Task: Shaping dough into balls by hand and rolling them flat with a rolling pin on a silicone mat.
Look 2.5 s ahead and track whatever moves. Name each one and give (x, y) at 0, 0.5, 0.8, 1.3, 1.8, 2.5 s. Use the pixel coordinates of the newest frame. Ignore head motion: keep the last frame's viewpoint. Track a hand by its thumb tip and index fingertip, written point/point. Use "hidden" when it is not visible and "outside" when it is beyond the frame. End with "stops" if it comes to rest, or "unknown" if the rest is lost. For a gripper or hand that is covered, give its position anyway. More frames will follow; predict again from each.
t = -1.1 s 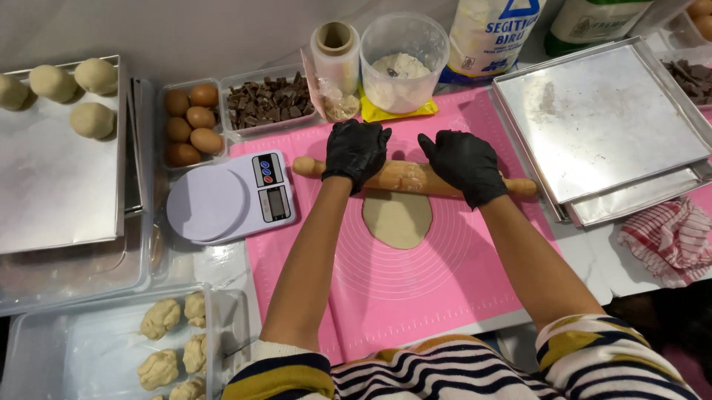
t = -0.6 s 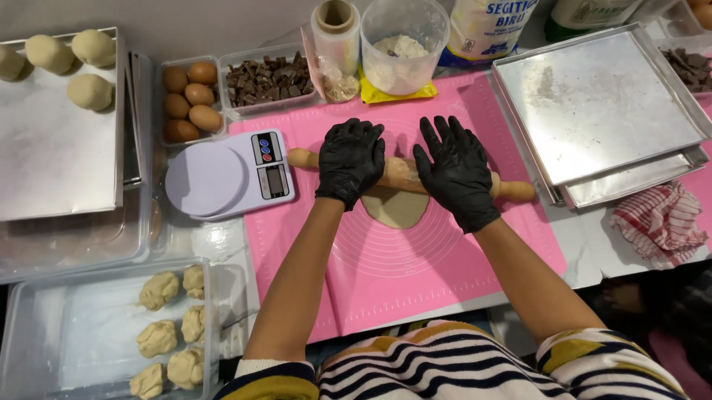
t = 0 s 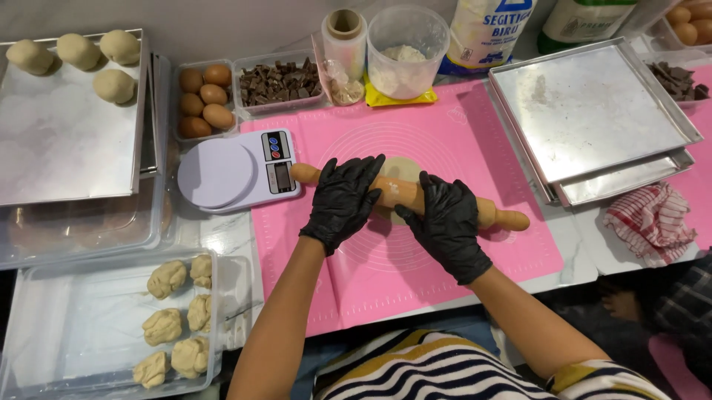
wooden rolling pin: (408, 197) (414, 161) (408, 170) (398, 205) (407, 211) (497, 178)
left hand: (378, 190)/(382, 160) (388, 124)/(377, 124) (380, 136)/(381, 117) (357, 193)/(363, 160) (350, 215)/(344, 178) (418, 221)/(409, 175)
right hand: (401, 210)/(421, 175) (411, 134)/(430, 132) (416, 145)/(414, 117) (396, 225)/(402, 185) (412, 237)/(417, 188) (495, 198)/(506, 160)

